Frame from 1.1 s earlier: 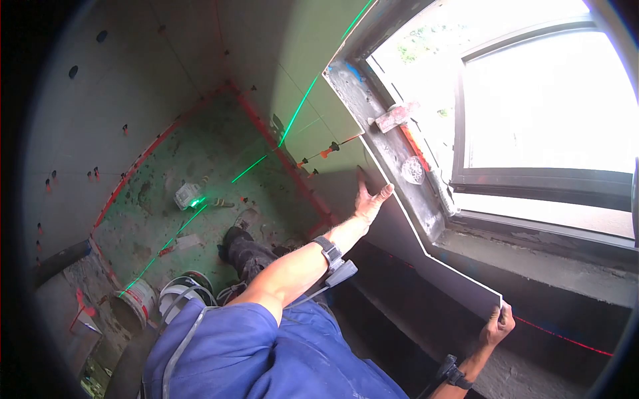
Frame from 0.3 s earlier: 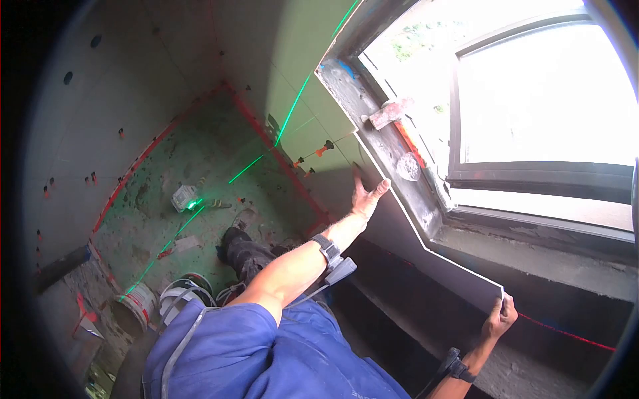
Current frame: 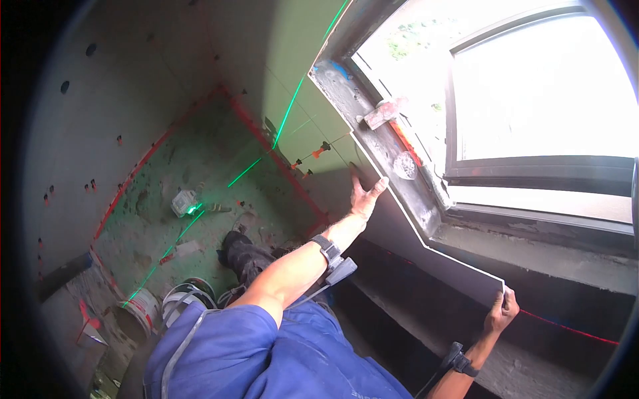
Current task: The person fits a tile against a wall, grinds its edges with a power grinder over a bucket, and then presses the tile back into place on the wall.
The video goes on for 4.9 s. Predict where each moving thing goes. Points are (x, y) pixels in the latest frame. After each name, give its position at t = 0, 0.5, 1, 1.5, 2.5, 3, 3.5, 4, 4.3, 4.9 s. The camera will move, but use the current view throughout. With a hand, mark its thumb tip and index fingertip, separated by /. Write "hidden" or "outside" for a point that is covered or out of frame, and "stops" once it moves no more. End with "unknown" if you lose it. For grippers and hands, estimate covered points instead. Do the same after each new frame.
large notched wall tile: (417, 253) (415, 249) (415, 249) (414, 251) (392, 234) (394, 227) (393, 227) (397, 226) (403, 228) (397, 226)
left hand: (387, 181)/(352, 165) (389, 179)/(352, 164) (390, 177)/(352, 162) (391, 177)/(351, 162) (384, 163)/(338, 136) (379, 162)/(340, 133) (373, 159)/(339, 135) (370, 160)/(340, 137) (376, 161)/(342, 135) (378, 158)/(341, 134)
right hand: (500, 289)/(499, 287) (500, 285)/(499, 282) (503, 282)/(502, 279) (504, 281)/(504, 278) (508, 285)/(509, 279) (508, 287)/(512, 279) (501, 282)/(504, 276) (499, 282)/(504, 277) (505, 285)/(509, 279) (510, 288)/(514, 281)

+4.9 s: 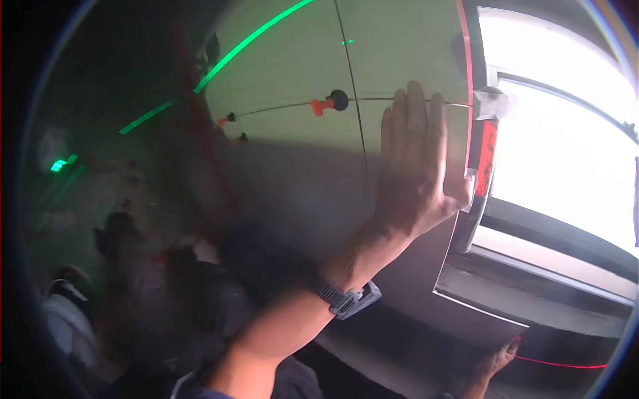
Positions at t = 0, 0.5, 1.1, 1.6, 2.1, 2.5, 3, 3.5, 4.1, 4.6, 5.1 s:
large notched wall tile: (411, 271) (462, 306) (467, 317) (465, 315) (453, 304) (467, 311) (472, 315) (472, 319) (470, 363) (489, 371) (431, 375)
left hand: (466, 172)/(439, 98) (463, 180)/(434, 112) (458, 180)/(431, 113) (449, 172)/(416, 109) unknown
right hand: (513, 338)/(511, 329) (498, 329)/(496, 325) (508, 333)/(507, 332) (511, 334)/(509, 333) (500, 331)/(497, 328) (500, 331)/(498, 328) (506, 332)/(503, 330) (507, 339)/(501, 337) (508, 377)/(509, 377) (517, 384)/(514, 381) outside/(520, 398)

